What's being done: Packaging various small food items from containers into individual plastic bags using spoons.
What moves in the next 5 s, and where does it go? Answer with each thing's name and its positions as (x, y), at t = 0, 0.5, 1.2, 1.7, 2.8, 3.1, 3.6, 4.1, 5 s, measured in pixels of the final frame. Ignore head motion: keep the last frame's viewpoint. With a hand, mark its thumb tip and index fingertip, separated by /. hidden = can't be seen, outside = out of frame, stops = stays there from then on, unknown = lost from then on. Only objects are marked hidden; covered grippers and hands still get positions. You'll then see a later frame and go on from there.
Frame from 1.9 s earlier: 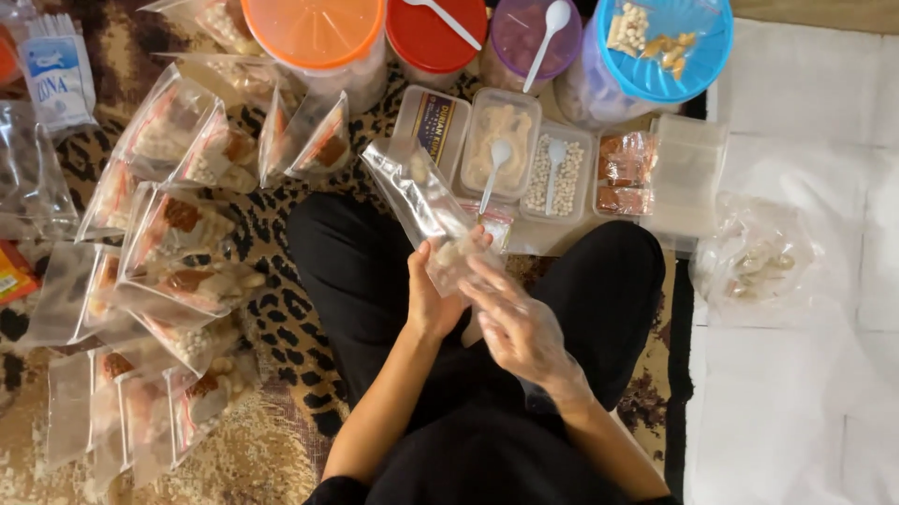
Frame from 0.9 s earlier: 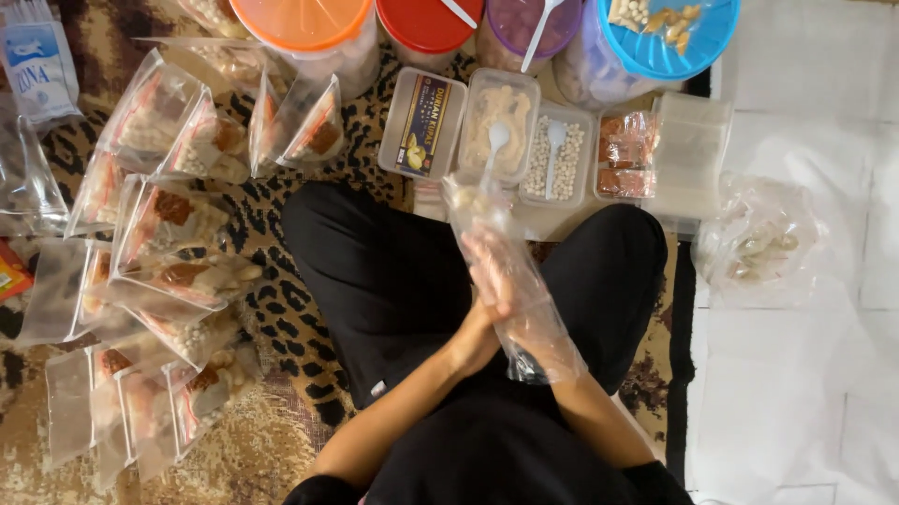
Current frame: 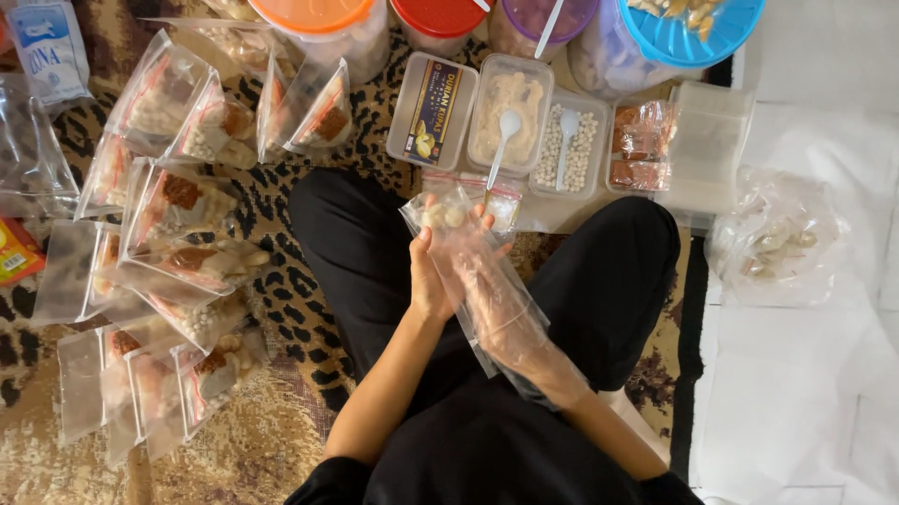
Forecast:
clear zip bag: (475, 285) (481, 298) (378, 231) (383, 214) (378, 214) (380, 213) (381, 197) (389, 208) (381, 199)
clear container lid with durian label: (433, 111) (433, 111) (433, 111) (435, 106) (486, 114) (513, 109) (523, 102) stops
white plastic spoon: (482, 4) (482, 4) (482, 4) (482, 4) (482, 4) (482, 4) outside outside (411, 38)
left hand: (426, 227)/(433, 193) (444, 238)/(479, 219) (299, 172)/(346, 147) (303, 162)/(350, 134) (300, 161)/(352, 128) (304, 158)/(354, 127) (306, 139)/(358, 119) (316, 145)/(358, 127) (307, 142)/(356, 113)
right hand: (477, 297)/(458, 266) (433, 268)/(411, 231) (482, 182)/(474, 169) (416, 171)/(415, 161) (475, 174)/(468, 159) (508, 166)/(510, 156) outside (467, 83)/(462, 81) (460, 104)/(457, 108)

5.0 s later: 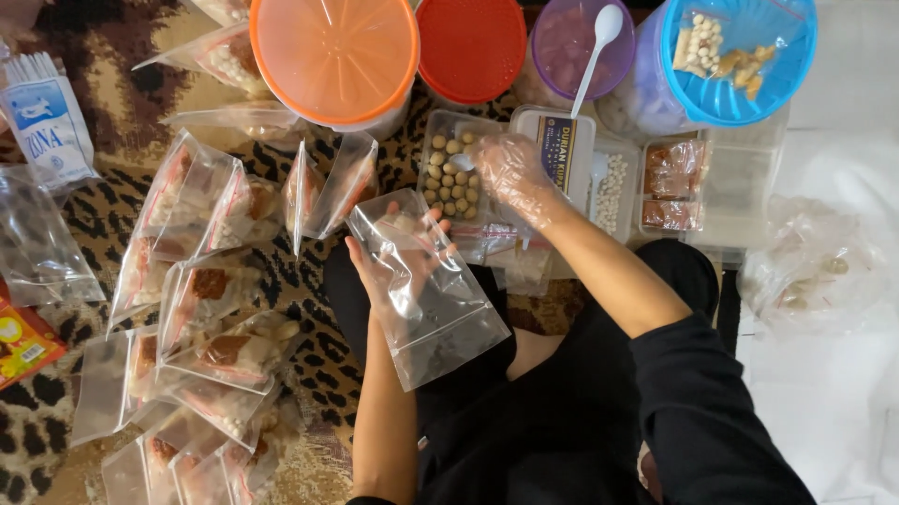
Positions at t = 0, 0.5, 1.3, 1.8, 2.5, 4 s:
clear zip bag: (426, 289) (428, 288) (434, 282) (455, 255) (457, 274) (457, 274)
white plastic spoon: (475, 164) (470, 169) (470, 163) (571, 255) (467, 304) (442, 282)
round beige snack ball: hidden hidden (445, 166) (542, 257) hidden hidden
left hand: (345, 238)/(392, 200) (350, 237)/(394, 202) (353, 231)/(394, 199) (368, 220)/(415, 205) (379, 235)/(441, 219) (385, 233)/(442, 214)
right hand: (487, 160)/(484, 164) (481, 171)/(476, 168) (491, 165)/(481, 159) (606, 275)/(594, 260) (501, 335)/(492, 326) (468, 341)/(458, 321)

